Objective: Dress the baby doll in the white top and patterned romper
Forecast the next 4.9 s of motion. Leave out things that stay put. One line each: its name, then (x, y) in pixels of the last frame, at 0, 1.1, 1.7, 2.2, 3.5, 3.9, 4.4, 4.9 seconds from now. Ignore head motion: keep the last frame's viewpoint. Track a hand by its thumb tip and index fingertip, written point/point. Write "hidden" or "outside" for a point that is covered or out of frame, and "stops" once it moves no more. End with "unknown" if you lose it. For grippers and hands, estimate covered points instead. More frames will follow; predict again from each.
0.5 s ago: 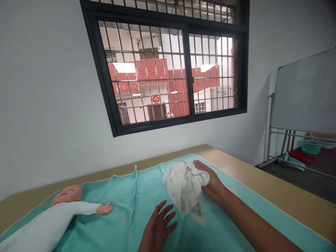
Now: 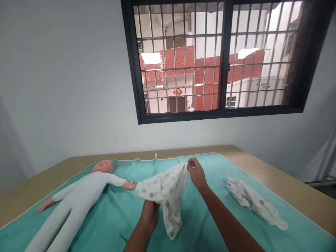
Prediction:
white printed long-sleeved baby top: (167, 190) (165, 209) (164, 208) (168, 204) (178, 207) (170, 210) (167, 212) (169, 207)
right hand: (187, 164)/(188, 165) (184, 177)/(185, 180) (181, 182)/(179, 179) (180, 174)/(184, 175) (197, 159)/(191, 163) (184, 184)/(181, 183) (178, 197)/(179, 199) (200, 177)/(198, 178)

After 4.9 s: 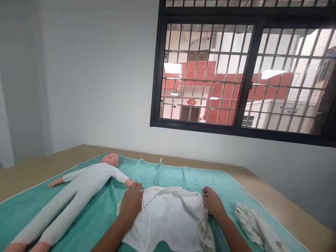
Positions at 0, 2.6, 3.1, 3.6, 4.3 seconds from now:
baby doll in white body suit: (90, 182) (126, 178) (180, 208) (177, 210) (181, 202)
white printed long-sleeved baby top: (169, 217) (163, 243) (163, 243) (163, 243) (134, 226)
left hand: (143, 190)/(145, 189) (116, 184)/(119, 175) (176, 215)/(167, 202) (150, 202)/(152, 209) (126, 194)/(128, 193)
right hand: (205, 194)/(202, 194) (139, 175)/(145, 166) (195, 205)/(189, 195) unknown

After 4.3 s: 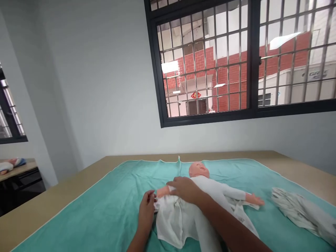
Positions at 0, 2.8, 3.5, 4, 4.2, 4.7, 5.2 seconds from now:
baby doll in white body suit: (210, 195) (206, 205) (189, 190) (181, 191) (182, 190) (182, 191) hidden
white printed long-sleeved baby top: (173, 217) (241, 225) (239, 218) (237, 217) (240, 217) (250, 211) (249, 219)
left hand: (155, 194)/(156, 193) (218, 191)/(220, 186) (215, 183)/(220, 178) (207, 186)/(212, 182) (206, 184)/(212, 181) (210, 189)/(209, 188) unknown
right hand: (172, 193)/(168, 188) (210, 200)/(206, 185) (232, 195)/(235, 196) (230, 193)/(234, 198) (231, 187)/(232, 193) (239, 177)/(231, 177) (208, 216)/(194, 193)

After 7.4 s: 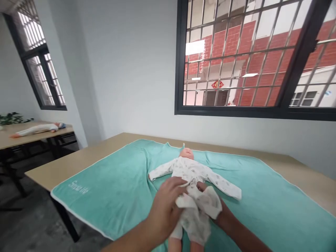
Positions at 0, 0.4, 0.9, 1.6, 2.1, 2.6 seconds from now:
white printed baby pants: (198, 210) (178, 210) (187, 197) (146, 240) (171, 237) (185, 224)
left hand: (183, 200)/(191, 194) (173, 159)/(168, 171) (170, 134)/(169, 146) (140, 163)/(139, 178) (174, 207)/(175, 183) (188, 179)/(197, 178)
right hand: (199, 193)/(199, 189) (200, 184)/(200, 190) (226, 152)/(214, 136) (151, 229)/(155, 196) (183, 190)/(189, 199) (194, 192)/(188, 189)

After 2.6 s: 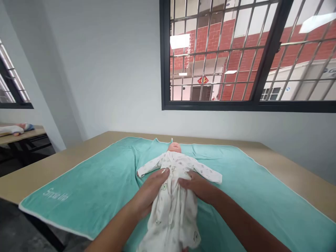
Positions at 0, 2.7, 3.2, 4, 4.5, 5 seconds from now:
white printed baby pants: (172, 211) hidden hidden (183, 241) (189, 220) (178, 226)

